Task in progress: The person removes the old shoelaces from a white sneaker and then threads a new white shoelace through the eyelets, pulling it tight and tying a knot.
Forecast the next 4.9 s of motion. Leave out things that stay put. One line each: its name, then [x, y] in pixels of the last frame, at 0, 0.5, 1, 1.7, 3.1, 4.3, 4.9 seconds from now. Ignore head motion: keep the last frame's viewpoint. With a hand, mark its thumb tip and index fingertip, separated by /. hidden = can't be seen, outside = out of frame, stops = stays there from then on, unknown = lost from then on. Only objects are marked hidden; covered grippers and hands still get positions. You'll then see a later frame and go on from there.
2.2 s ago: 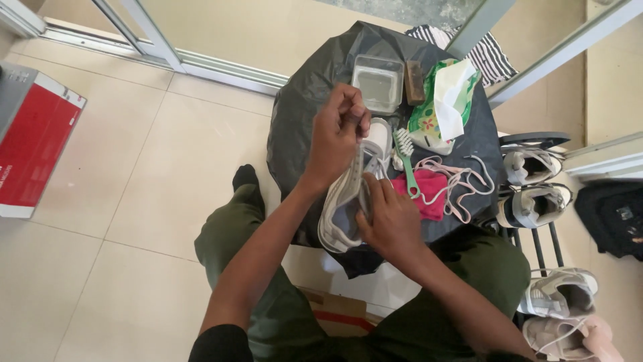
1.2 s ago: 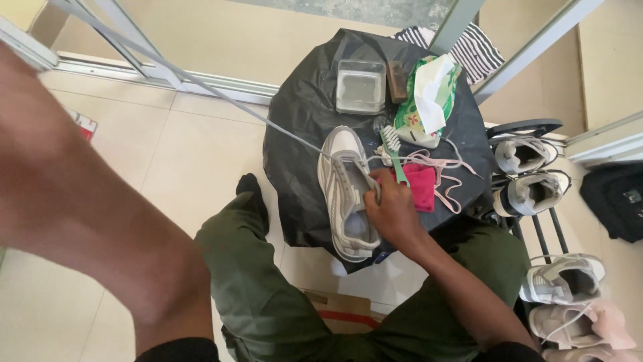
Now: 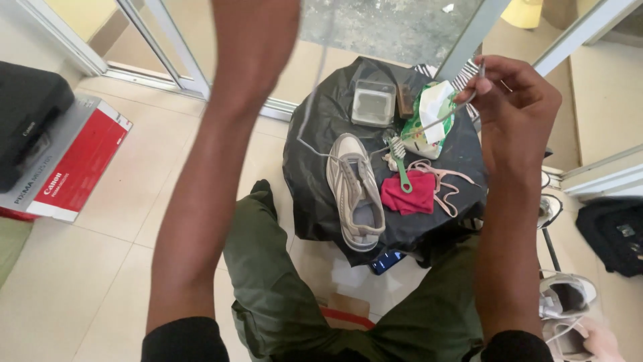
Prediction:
white and grey sneaker: [355, 192] [355, 192] [368, 220] [370, 213] [369, 210] [381, 256] [381, 239]
white shoelace: [332, 155] [400, 150] [442, 129] [404, 197] [395, 176] [481, 165] [451, 187]
left hand: outside/[376, 1] outside outside [400, 165]/[405, 167] [377, 158]/[392, 142] [597, 46]/[617, 33] [503, 66]/[502, 61]
right hand: [475, 85]/[482, 62] [522, 17]/[522, 17] outside [443, 139]/[431, 139] [423, 173]/[415, 168] [610, 62]/[620, 53] [569, 87]/[582, 85]

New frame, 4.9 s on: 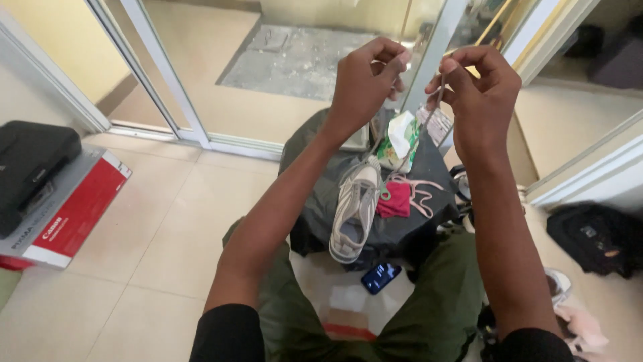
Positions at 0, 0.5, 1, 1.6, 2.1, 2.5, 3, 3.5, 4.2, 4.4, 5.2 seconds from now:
white and grey sneaker: [355, 211] [356, 203] [356, 205] [358, 196] [355, 207] [355, 207] [352, 224] [353, 221] [355, 227] [356, 233] [359, 239]
white shoelace: [394, 151] [375, 180] [373, 187] [378, 180] [368, 163] [390, 122] [411, 114] [404, 116] [366, 179] [366, 182] [356, 179]
left hand: [406, 60]/[407, 59] [372, 182]/[377, 172] [371, 190]/[376, 182] [356, 168]/[370, 154] [375, 99]/[386, 74] [424, 38]/[426, 29] [445, 13]/outside [431, 7]/outside [364, 199]/[357, 181] [357, 206]/[352, 189] [354, 197]/[349, 184]
right hand: [446, 66]/[452, 63] [381, 175]/[380, 172] [378, 192]/[380, 190] [399, 173]/[393, 168] [408, 106]/[411, 97] [440, 49]/[446, 42] [468, 17]/[472, 6] [466, 21]/[473, 10] [376, 162]/[374, 154] [370, 174]/[369, 166] [362, 178]/[361, 175]

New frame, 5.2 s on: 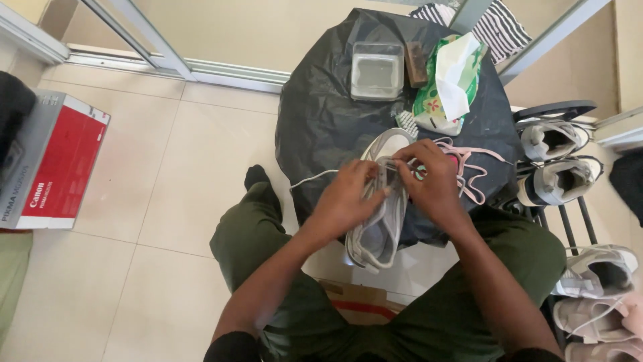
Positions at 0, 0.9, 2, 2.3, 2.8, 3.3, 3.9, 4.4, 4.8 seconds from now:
white and grey sneaker: [382, 201] [375, 194] stops
white shoelace: [387, 164] [369, 162] [366, 164] [364, 162] [365, 163] [357, 166] [368, 164] [350, 166] [363, 166]
left hand: [384, 195]/[377, 171] [362, 178]/[372, 169] [369, 168]/[367, 165] [345, 153]/[348, 153] [348, 166]/[359, 151] [337, 173]/[339, 173] [359, 176]/[368, 164] [319, 195]/[323, 196] [352, 182]/[354, 170]
right hand: [395, 162]/[395, 159] [384, 169]/[383, 165] [373, 174]/[374, 165] [377, 179]/[378, 163] [381, 174]/[378, 165] [383, 175]/[381, 168] [381, 169]/[377, 167] stops

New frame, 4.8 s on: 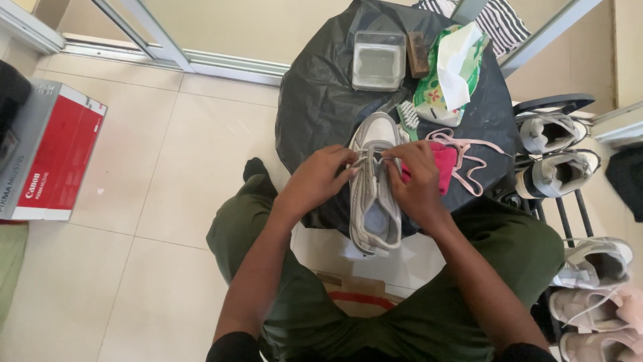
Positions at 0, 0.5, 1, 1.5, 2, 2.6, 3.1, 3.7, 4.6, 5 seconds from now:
white shoelace: [365, 157] [359, 161] [360, 159] [358, 162] [358, 161] [352, 145] [337, 131] [385, 153] [405, 153] [403, 165]
left hand: [354, 173]/[356, 161] [345, 188]/[344, 188] [354, 175]/[350, 173] [350, 178]/[347, 179] [352, 179]/[349, 180] [301, 125]/[306, 120] [248, 70]/[250, 57] [389, 169]/[389, 163] [375, 179]/[395, 170] [365, 177]/[379, 174]
right hand: [385, 158]/[381, 155] [383, 159]/[380, 156] [375, 168]/[380, 152] [378, 174]/[381, 144] [372, 184]/[381, 140] [382, 179]/[379, 144] [381, 175]/[379, 144] [394, 160]/[392, 144] [419, 149]/[424, 136] [466, 132]/[472, 125]

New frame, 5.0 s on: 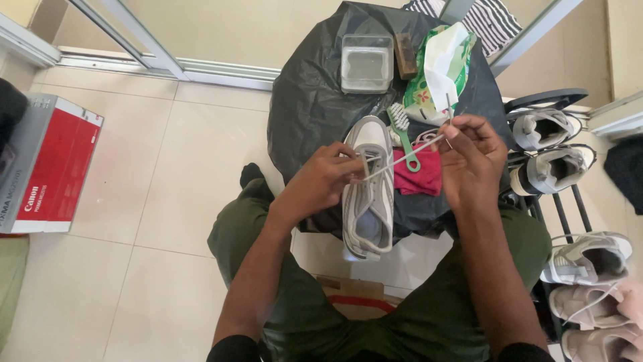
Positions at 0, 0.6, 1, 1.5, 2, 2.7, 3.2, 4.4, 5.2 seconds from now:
white shoelace: [390, 165] [367, 165] [367, 160] [372, 166] [375, 163] [372, 162] [374, 162] [375, 167] [364, 168]
left hand: [353, 178]/[367, 174] [372, 163]/[376, 154] [363, 163]/[366, 156] [368, 174]/[371, 171] [371, 175]/[374, 175] [366, 175]/[372, 173] [371, 175]/[376, 170] [371, 181]/[373, 165] [364, 212]/[366, 170]
right hand: [450, 130]/[456, 122] [365, 176]/[370, 168] [372, 180]/[372, 175] [390, 178]/[389, 163] [391, 178]/[383, 157] [389, 172]/[384, 164] [389, 171]/[386, 162] [409, 152]/[409, 155] [410, 161]/[406, 166]

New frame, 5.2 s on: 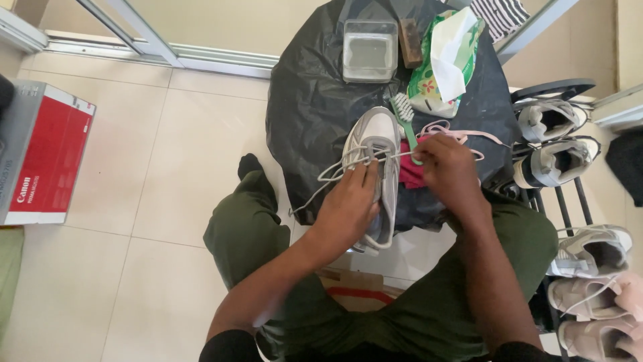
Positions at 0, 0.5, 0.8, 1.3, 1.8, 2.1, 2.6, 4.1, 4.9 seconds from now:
white shoelace: [372, 158] [376, 159] [378, 156] [378, 154] [398, 156] [391, 155] [393, 157] [367, 157] [363, 158]
left hand: [372, 203]/[374, 160] [360, 186]/[368, 167] [359, 183]/[358, 172] [365, 177]/[362, 161] [354, 173]/[354, 166] [373, 171]/[367, 158] [355, 172]/[354, 168] [348, 166]/[357, 156] [348, 168]/[355, 160]
right hand: [419, 151]/[415, 156] [396, 163]/[392, 156] [422, 155]/[420, 158] [397, 166]/[395, 161] [462, 156]/[457, 155] [400, 163]/[397, 157] [466, 140]/[466, 137] [380, 161]/[375, 155] [368, 165]/[366, 164]

